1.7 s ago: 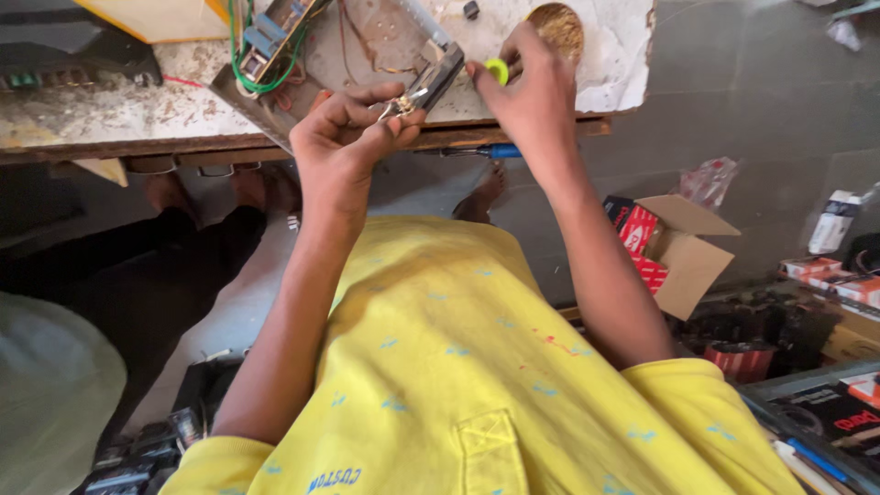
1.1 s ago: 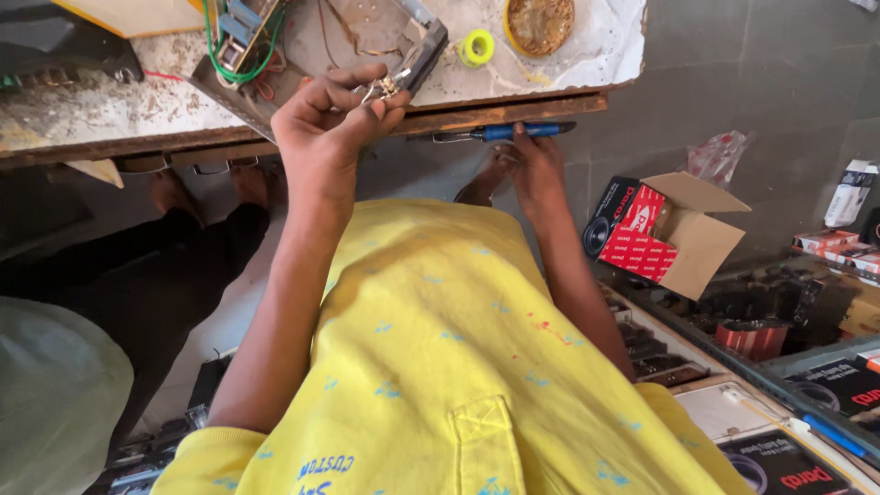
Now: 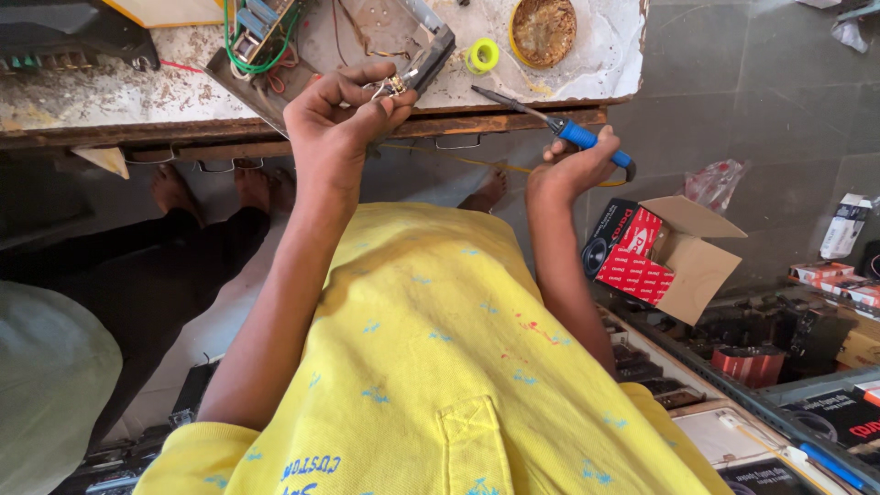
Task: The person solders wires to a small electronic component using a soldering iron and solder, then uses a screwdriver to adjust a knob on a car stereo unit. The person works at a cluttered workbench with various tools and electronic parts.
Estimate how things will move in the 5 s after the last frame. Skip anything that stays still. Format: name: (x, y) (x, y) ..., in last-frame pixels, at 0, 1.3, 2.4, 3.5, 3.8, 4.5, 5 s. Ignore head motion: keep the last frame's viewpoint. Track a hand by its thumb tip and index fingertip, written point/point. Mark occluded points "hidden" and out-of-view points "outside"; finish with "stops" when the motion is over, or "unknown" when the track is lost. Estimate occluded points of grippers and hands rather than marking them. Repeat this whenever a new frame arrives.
blue soldering iron: (567, 129) (589, 191) (511, 181) (533, 172) (546, 113) (467, 24) (471, 26)
small metal potentiometer: (395, 84) (401, 88) (405, 91) (405, 91) (404, 90) (406, 98) (406, 101)
right hand: (619, 124)/(603, 128) (687, 211)/(690, 190) (560, 200)/(588, 187) (598, 189)/(624, 182) (597, 160)/(645, 124) (421, 88)/(422, 73) (426, 85)/(434, 79)

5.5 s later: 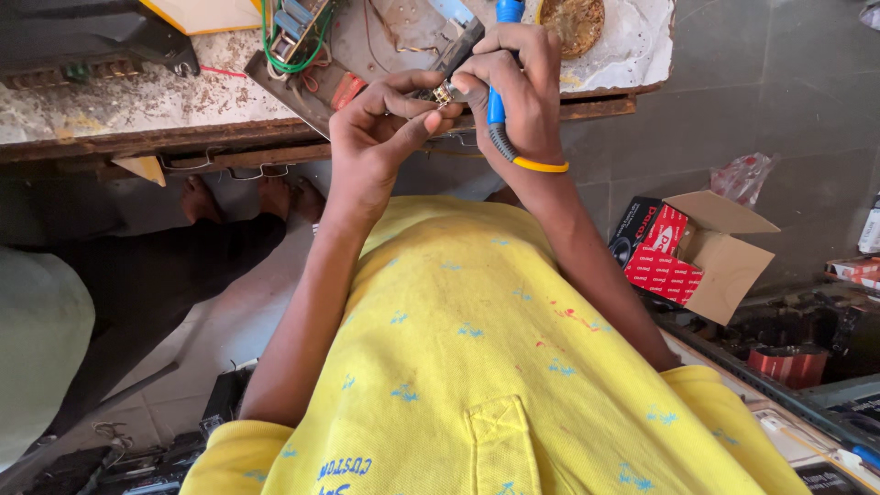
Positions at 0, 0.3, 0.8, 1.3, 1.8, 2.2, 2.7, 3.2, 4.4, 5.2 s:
blue soldering iron: (509, 14) (510, 18) (628, 94) (604, 139) (596, 135) (592, 131) (646, 158) (584, 207) (540, 225) (546, 223)
right hand: (457, 74)/(471, 70) (453, 74)/(468, 69) (673, 127)/(658, 117) (663, 141)/(640, 143) (648, 129)/(628, 134) (645, 124)/(624, 130) (716, 165)/(689, 177) (656, 244)/(633, 226) (564, 268)/(563, 249) (582, 263)/(577, 244)

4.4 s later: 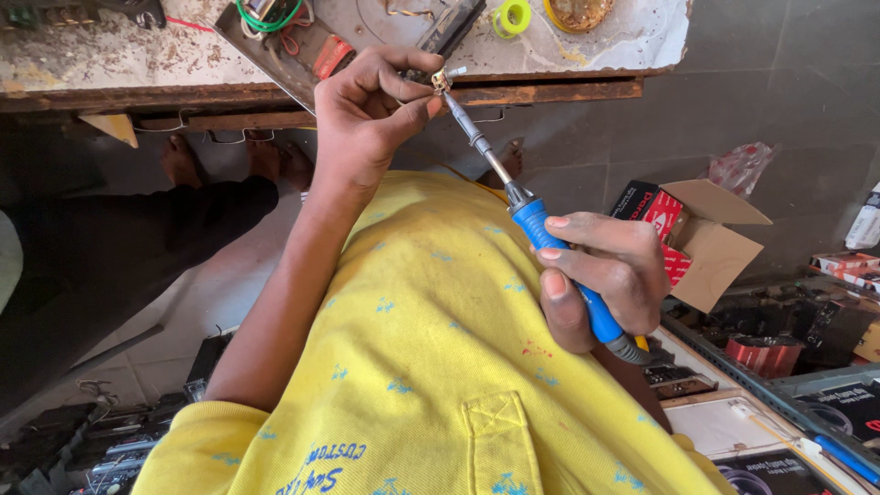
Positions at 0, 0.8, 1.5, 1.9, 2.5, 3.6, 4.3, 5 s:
blue soldering iron: (531, 217) (537, 216) (540, 211) (551, 210) (560, 212) (518, 217) (526, 214) (535, 211)
right hand: (552, 264)/(553, 244) (572, 261)/(568, 239) (569, 261)/(564, 238) (586, 261)/(581, 241) (599, 261)/(591, 244) (535, 278)/(534, 262) (545, 268)/(551, 252) (552, 263)/(558, 245)

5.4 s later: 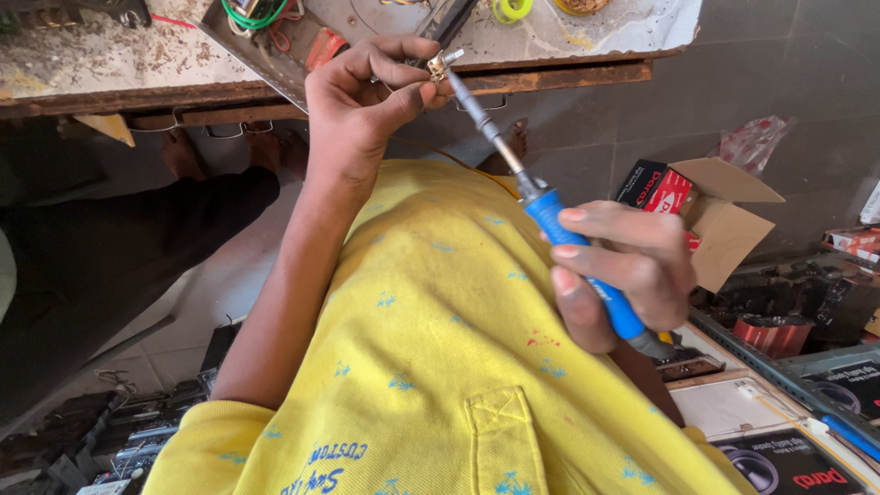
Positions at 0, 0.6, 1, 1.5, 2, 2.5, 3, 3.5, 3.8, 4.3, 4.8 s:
blue soldering iron: (546, 210) (554, 209) (537, 210) (542, 212) (574, 208) (527, 6) outside (562, 4) (718, 172) (698, 287) (717, 338)
small metal potentiometer: (439, 67) (437, 67) (439, 68) (439, 69) (439, 69) (445, 80) (457, 65) (452, 69) (458, 64) stops
left hand: (427, 91)/(422, 82) (426, 89)/(421, 83) (429, 95)/(424, 86) (430, 97)/(426, 85) (424, 89)/(421, 80) (426, 102)/(425, 90) (439, 124)/(440, 106) (443, 104)/(433, 103) stops
right hand: (560, 263)/(564, 243) (591, 263)/(586, 239) (563, 256)/(565, 236) (570, 257)/(570, 243) (605, 266)/(599, 241) (467, 77)/(468, 53) (482, 67)/(484, 53) (511, 87)/(515, 65) (613, 263)/(607, 235) (724, 343)/(671, 344) (748, 363)/(711, 403)

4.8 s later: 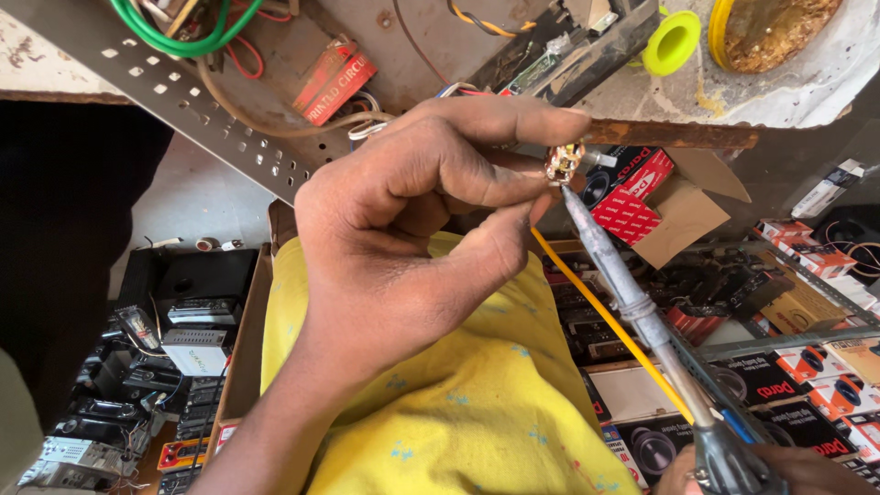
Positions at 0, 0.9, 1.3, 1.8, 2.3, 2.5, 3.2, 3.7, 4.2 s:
blue soldering iron: (710, 429) (697, 432) (768, 425) (801, 223) (705, 64) (697, 73) (628, 153) (615, 165) (626, 160)
small metal potentiometer: (565, 161) (563, 159) (558, 153) (517, 75) (528, 98) (535, 96) (500, 177) (488, 197) (496, 185)
open metal car stereo chassis: (371, 48) (371, 48) (371, 48) (371, 48) (371, 48) (371, 48) (371, 48) (371, 48) outside
left hand: (522, 207)/(517, 216) (519, 201)/(513, 210) (506, 195)/(506, 193) (490, 101)/(483, 103) (496, 118)/(492, 110) (499, 110)/(498, 102) (470, 191)/(454, 190) (460, 226)/(448, 220) (425, 59)/(419, 26)
right hand: (738, 471)/(687, 489) (723, 437)/(679, 468) (742, 479)/(687, 453) (676, 243)/(710, 263) (557, 114)/(586, 101) (567, 113)/(596, 114) (516, 178)/(542, 180) (510, 192)/(532, 193) (520, 182)/(539, 193)

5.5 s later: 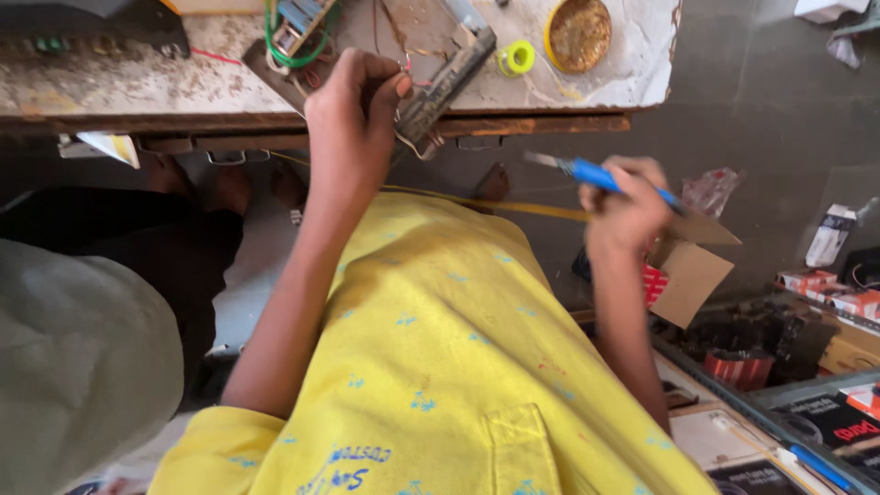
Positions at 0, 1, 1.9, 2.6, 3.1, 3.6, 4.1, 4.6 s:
blue soldering iron: (594, 175) (523, 150) hidden (536, 177) stops
round yellow flux tin: (577, 34) (577, 34) (577, 34) (585, 31) (451, 105) (431, 115) (437, 109) (448, 113)
left hand: (397, 77)/(388, 76) (427, 101)/(415, 91) (447, 114)/(436, 79) (419, 90)/(411, 90) (404, 81)/(386, 84) (405, 91)/(390, 90) (406, 86)/(399, 80) (395, 89)/(386, 85)
right hand: (626, 167)/(620, 161) (552, 130)/(543, 157) (465, 114)/(461, 105) (555, 57)/(637, 19) (437, 146)/(506, 54) (417, 157)/(474, 59) (427, 150)/(475, 68) (439, 151)/(498, 80)

